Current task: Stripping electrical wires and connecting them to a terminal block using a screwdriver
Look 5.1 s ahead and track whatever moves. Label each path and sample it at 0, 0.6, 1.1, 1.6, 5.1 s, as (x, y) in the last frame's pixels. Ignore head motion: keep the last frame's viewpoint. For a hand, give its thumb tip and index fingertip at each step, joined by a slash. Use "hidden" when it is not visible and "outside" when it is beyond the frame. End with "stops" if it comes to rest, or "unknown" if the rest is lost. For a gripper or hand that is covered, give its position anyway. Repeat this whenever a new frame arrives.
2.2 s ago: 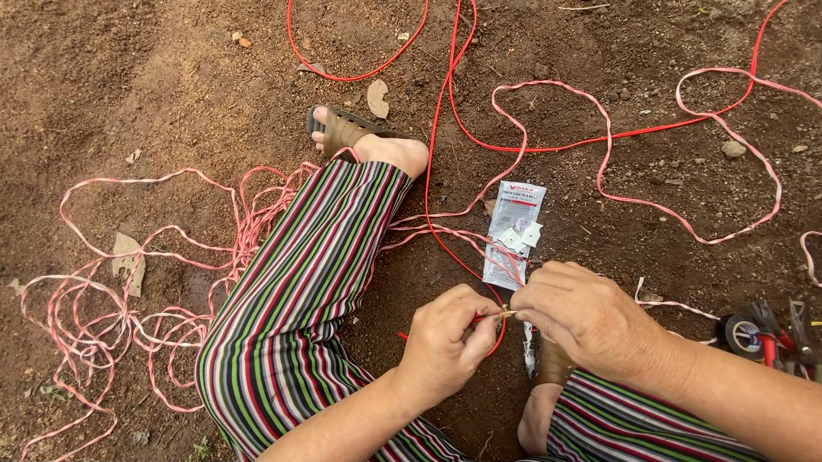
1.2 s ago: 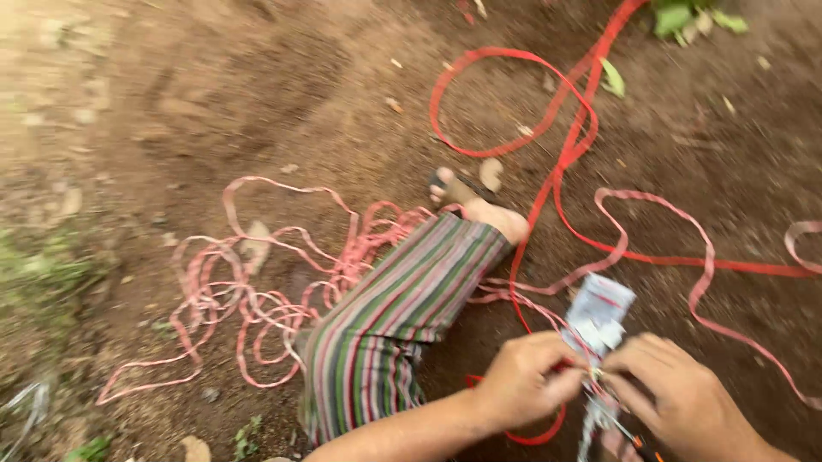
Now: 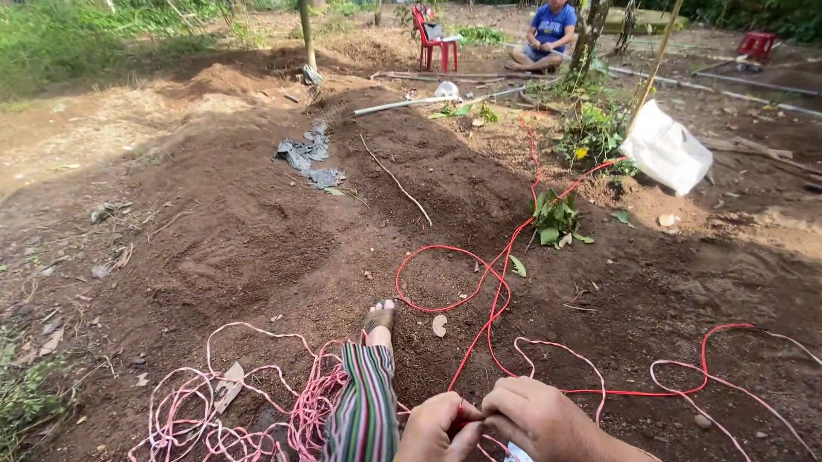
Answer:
red electrical cable: (475, 344) (467, 323) (453, 342) (451, 317) (443, 317)
left hand: (479, 427)/(472, 429) (493, 423)/(488, 429) (491, 441)/(491, 444) (443, 389)/(442, 389) (458, 399)/(456, 398)
right hand: (491, 426)/(491, 418) (509, 415)/(512, 410) (508, 425)/(494, 413) (599, 398)/(607, 405) (608, 327)/(595, 322)

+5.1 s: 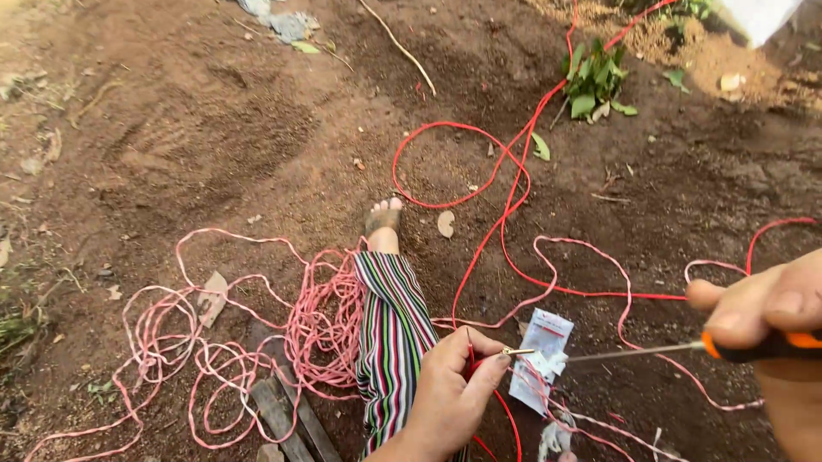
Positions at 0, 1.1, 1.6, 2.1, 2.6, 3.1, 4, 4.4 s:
red electrical cable: (479, 253) (477, 244) (475, 246) (478, 244) (471, 246) (469, 248) (474, 246) (489, 239)
brass plug pin: (518, 352) (531, 370) (532, 375) (532, 379) (528, 380) (531, 383) (518, 369) (521, 378)
orange and black screwdriver: (732, 345) (679, 324) (663, 318) (662, 327) (652, 333) (659, 351) (643, 314) (624, 290)
left hand: (501, 365)/(499, 363) (512, 379)/(509, 380) (514, 386)/(511, 382) (512, 387)/(511, 383) (508, 384)/(509, 384) (510, 392)/(512, 387) (503, 375)/(505, 374) (502, 381)/(500, 381)
right hand: outside/(799, 310) (709, 325)/(736, 259) (681, 320)/(694, 242) (691, 341)/(675, 263) (670, 342)/(681, 284) (650, 378)/(643, 300) (601, 355)/(607, 314) (575, 331)/(585, 302)

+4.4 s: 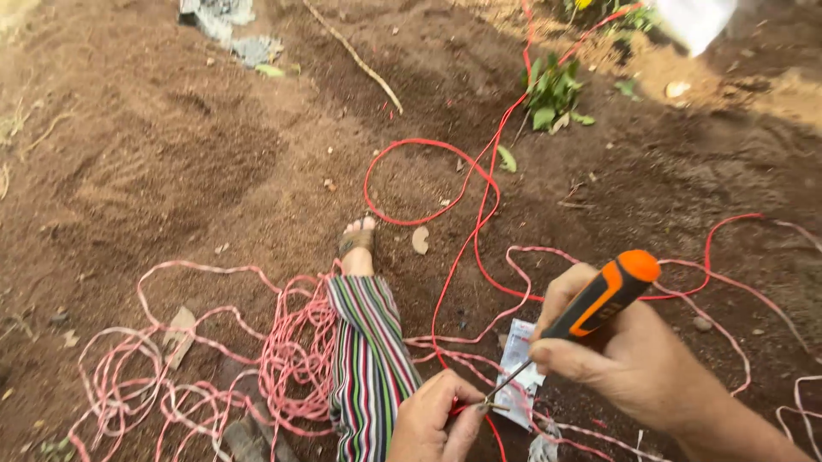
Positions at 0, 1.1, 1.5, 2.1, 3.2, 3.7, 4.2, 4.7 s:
red electrical cable: (455, 264) (438, 289) (430, 287) (410, 282) (441, 280) stops
brass plug pin: (495, 407) hidden hidden (467, 394) (486, 405) (488, 408) (495, 421) (496, 434)
orange and black screwdriver: (584, 314) (584, 305) (597, 317) (622, 339) (621, 371) (619, 379) (619, 387) (613, 401)
left hand: (477, 411)/(474, 412) (487, 404)/(483, 398) unknown
right hand: (541, 359)/(549, 328) (566, 356)/(547, 325) unknown

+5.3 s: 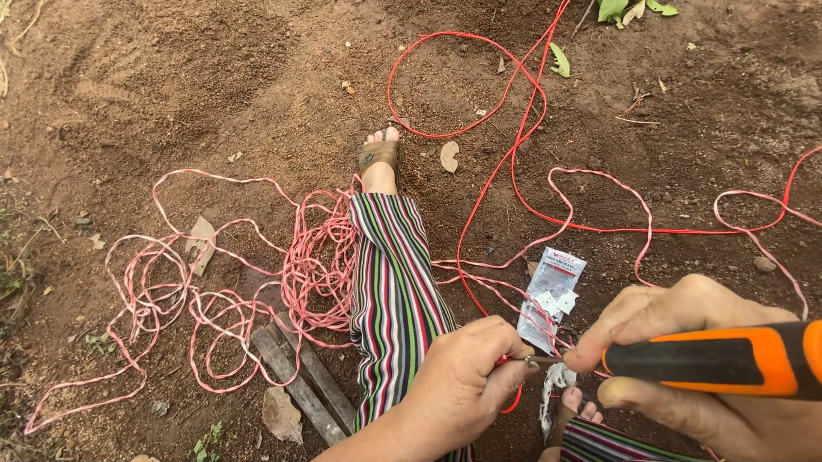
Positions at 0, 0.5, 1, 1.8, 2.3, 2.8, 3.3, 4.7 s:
red electrical cable: (479, 201) (480, 205) (466, 202) (477, 200) (482, 200) (482, 197) (484, 191) (455, 217)
brass plug pin: (537, 361) (538, 358) (523, 352) (525, 350) (521, 347) (528, 343) (530, 342) (510, 343)
orange and black screwdriver: (687, 359) (691, 350) (671, 339) (663, 329) (652, 342) (689, 302) (694, 311) (620, 309)
left hand: (527, 369)/(520, 368) (523, 367)/(514, 368) (515, 363)/(501, 365) (520, 359)/(508, 362) (517, 355)/(507, 356) (514, 356)/(506, 353) (516, 354)/(508, 351) (497, 356)/(493, 349)
right hand: (614, 398)/(622, 356) (584, 402)/(619, 391) (630, 379)/(603, 331) (575, 354)/(556, 346) (573, 363)/(556, 349) (604, 339)/(588, 312) (612, 344)/(609, 289) (547, 348)/(538, 321)

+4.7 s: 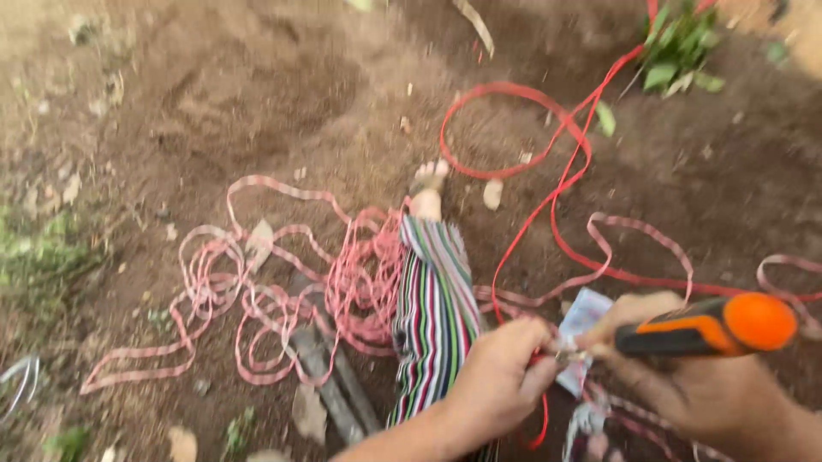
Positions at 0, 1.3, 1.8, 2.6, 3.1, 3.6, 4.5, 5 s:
red electrical cable: (524, 231) (562, 221) (565, 222) (569, 222) (542, 215) (539, 214) (548, 208) (556, 238)
brass plug pin: (569, 355) (572, 348) (577, 353) (586, 361) (573, 345) (571, 344) (555, 327) (576, 312)
orange and black screwdriver: (687, 334) (712, 312) (818, 359) (819, 394) (746, 363) (733, 351) (573, 280) (634, 250)
right hand: (608, 363)/(600, 337) (596, 337)/(617, 322) (672, 371)/(661, 355) (639, 385)/(641, 388) (612, 368)/(595, 358) (605, 364)/(603, 364) (573, 336)/(560, 327) (607, 308)/(593, 291)

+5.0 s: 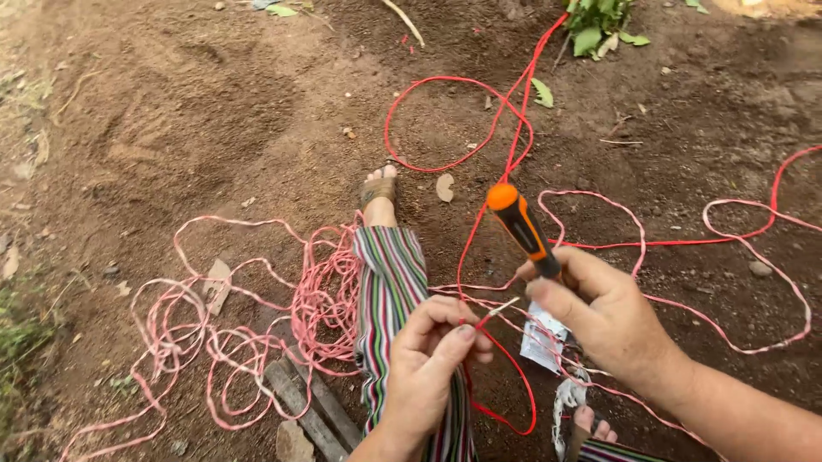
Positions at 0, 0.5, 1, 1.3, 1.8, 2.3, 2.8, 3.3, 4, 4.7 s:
red electrical cable: (473, 236) (516, 202) (517, 201) (494, 203) (464, 210) (440, 230) (418, 245) (432, 241) (472, 227) (460, 235)
brass plug pin: (503, 307) (493, 291) (485, 314) (512, 303) (515, 298) hidden hidden hidden (557, 394) (569, 363)
orange and black screwdriver: (530, 241) (553, 314) (541, 333) (541, 333) (541, 333) hidden hidden hidden hidden hidden
left hand: (467, 333)/(465, 325) (458, 313)/(466, 300) (443, 318)/(452, 304) (468, 311)/(479, 299) (478, 315)/(486, 307) (507, 338)/(514, 332) (494, 357)/(506, 342) (503, 355)/(508, 347) (511, 359)/(523, 352) (514, 361)/(520, 351)
right hand: (536, 295)/(523, 280) (573, 342)/(565, 332) (560, 350)/(556, 342) (573, 306)/(571, 300) (565, 275)/(560, 259) (540, 366)/(509, 329) (515, 341)/(503, 324) (524, 343)/(510, 331) (559, 343)/(535, 329) (538, 355)/(526, 341)

